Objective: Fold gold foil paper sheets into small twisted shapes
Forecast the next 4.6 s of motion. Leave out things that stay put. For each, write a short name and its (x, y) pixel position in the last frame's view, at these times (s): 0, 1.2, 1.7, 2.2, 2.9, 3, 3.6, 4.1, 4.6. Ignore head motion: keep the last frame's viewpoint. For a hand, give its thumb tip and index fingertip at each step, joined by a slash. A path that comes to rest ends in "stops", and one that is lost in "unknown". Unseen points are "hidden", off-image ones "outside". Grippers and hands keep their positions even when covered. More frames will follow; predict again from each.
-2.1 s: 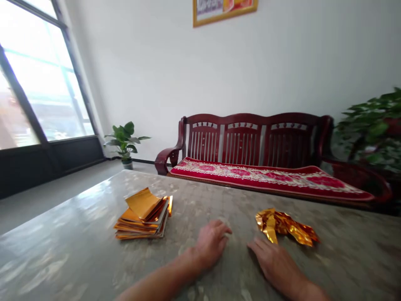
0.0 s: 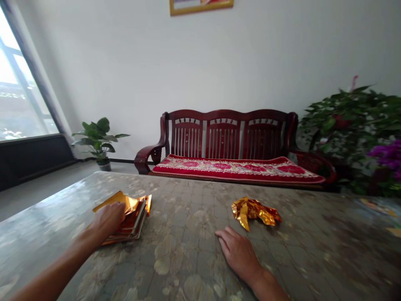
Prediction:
gold foil sheet with grey back: (119, 203) (202, 226) (207, 225) (205, 231) (211, 243) (215, 230) (212, 227) stops
left hand: (123, 214)/(123, 219) (201, 237)/(199, 238) (203, 239)/(209, 243) (194, 216)/(193, 203) (202, 218)/(204, 220) (202, 218)/(205, 220) (200, 237)/(204, 241) (203, 236)/(199, 247) (201, 235)/(196, 245)
right hand: (223, 238)/(216, 237) (217, 241)/(210, 239) (217, 243)/(214, 246) (214, 248)/(213, 253) (225, 226)/(224, 221) (228, 227)/(222, 223) (221, 242)/(215, 243) (221, 240)/(221, 247) (221, 239)/(223, 248)

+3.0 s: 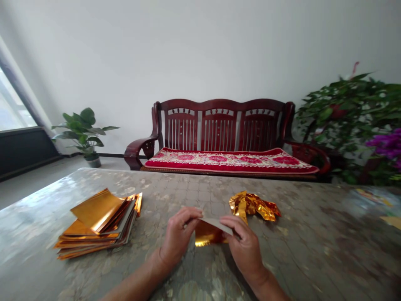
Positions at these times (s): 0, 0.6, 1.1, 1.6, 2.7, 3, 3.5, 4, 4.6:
left hand: (198, 218)/(201, 220) (196, 238)/(201, 242) (200, 237)/(195, 248) (196, 235)/(191, 246) (195, 237)/(191, 244) stops
right hand: (226, 227)/(220, 223) (219, 242)/(212, 243) (218, 240)/(219, 247) (218, 238)/(220, 248) (222, 240)/(225, 246) (221, 238)/(225, 245) (220, 237)/(226, 245) (219, 241)/(226, 246) (220, 237)/(226, 246)

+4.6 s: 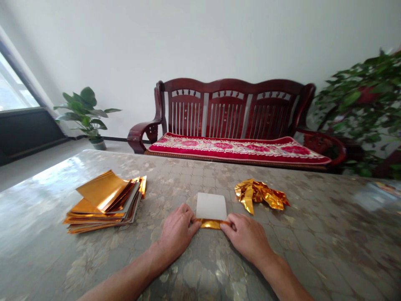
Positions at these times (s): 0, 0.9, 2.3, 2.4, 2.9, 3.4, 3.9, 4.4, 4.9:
left hand: (198, 221)/(194, 227) (199, 219)/(192, 226) (205, 238)/(214, 229) (206, 238)/(214, 229) (204, 240)/(208, 232) (199, 240)/(207, 229) (196, 243)/(205, 227) (193, 240)/(199, 232) (193, 240)/(196, 236)
right hand: (225, 222)/(230, 231) (226, 223)/(229, 230) (225, 224)/(223, 227) (223, 226)/(219, 229) (219, 233)/(212, 231) (218, 234)/(211, 230) (218, 235)/(211, 230) (221, 232)/(214, 233) (232, 229)/(225, 236)

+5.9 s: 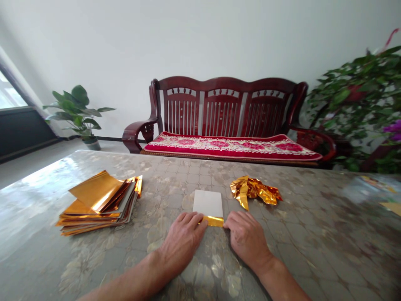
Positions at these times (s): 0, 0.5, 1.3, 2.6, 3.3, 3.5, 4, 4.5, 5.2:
gold foil sheet with grey back: (208, 207) (202, 203) (202, 202) (203, 207) (204, 206) (204, 205) (203, 205) (201, 202) (211, 211)
left hand: (205, 233)/(209, 225) (198, 226)/(204, 219) (198, 225)/(205, 218) (200, 228)/(206, 224) (198, 225)/(198, 226) (199, 224)/(198, 224) (196, 222)/(197, 225) (197, 216)/(196, 223) (209, 224)/(213, 201)
right hand: (233, 223)/(227, 230) (237, 220)/(223, 213) (234, 217)/(225, 205) (220, 226)/(214, 220) (216, 222)/(217, 224) (216, 220)/(217, 223) (216, 216)/(214, 216) (218, 218)/(211, 202) (223, 218)/(217, 221)

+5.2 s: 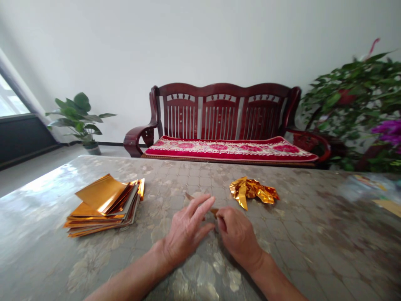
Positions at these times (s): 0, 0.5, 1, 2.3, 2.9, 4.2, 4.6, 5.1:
left hand: (210, 223)/(213, 201) (200, 213)/(202, 216) (204, 222)/(203, 227) (197, 218)/(193, 225) (197, 217)/(192, 224) (198, 219)/(193, 222) (199, 219)/(203, 217) (202, 233)/(210, 223)
right hand: (223, 216)/(218, 220) (223, 218)/(219, 217) (218, 224)/(216, 224) (215, 217)/(218, 222) (215, 216)/(217, 221) (214, 217)/(218, 220) (214, 216)/(217, 219) (220, 216)/(217, 215)

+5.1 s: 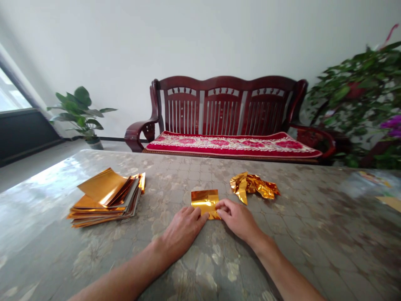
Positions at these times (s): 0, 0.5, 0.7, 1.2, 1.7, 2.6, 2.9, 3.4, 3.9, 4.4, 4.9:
gold foil sheet with grey back: (205, 204) (204, 202) (204, 203) (204, 204) (204, 204) (206, 203) (206, 203) (206, 202) (206, 197) (213, 201) (213, 202)
left hand: (201, 225)/(209, 217) (200, 229)/(209, 216) (198, 228)/(209, 217) (197, 228)/(203, 223) (194, 230)/(197, 227) (194, 228)/(197, 227) (200, 228)/(200, 229) (198, 212)/(194, 185) (205, 208)/(199, 189) (209, 208)/(201, 191) (208, 214)/(209, 206)
right hand: (219, 209)/(216, 209) (221, 209)/(218, 208) (221, 209)/(218, 207) (218, 211)/(215, 212) (215, 219)/(212, 222) (225, 206)/(222, 205) (220, 210)/(221, 206) (221, 210)/(220, 210) (219, 207)/(222, 196) (217, 204)/(215, 204) (220, 207)/(214, 203)

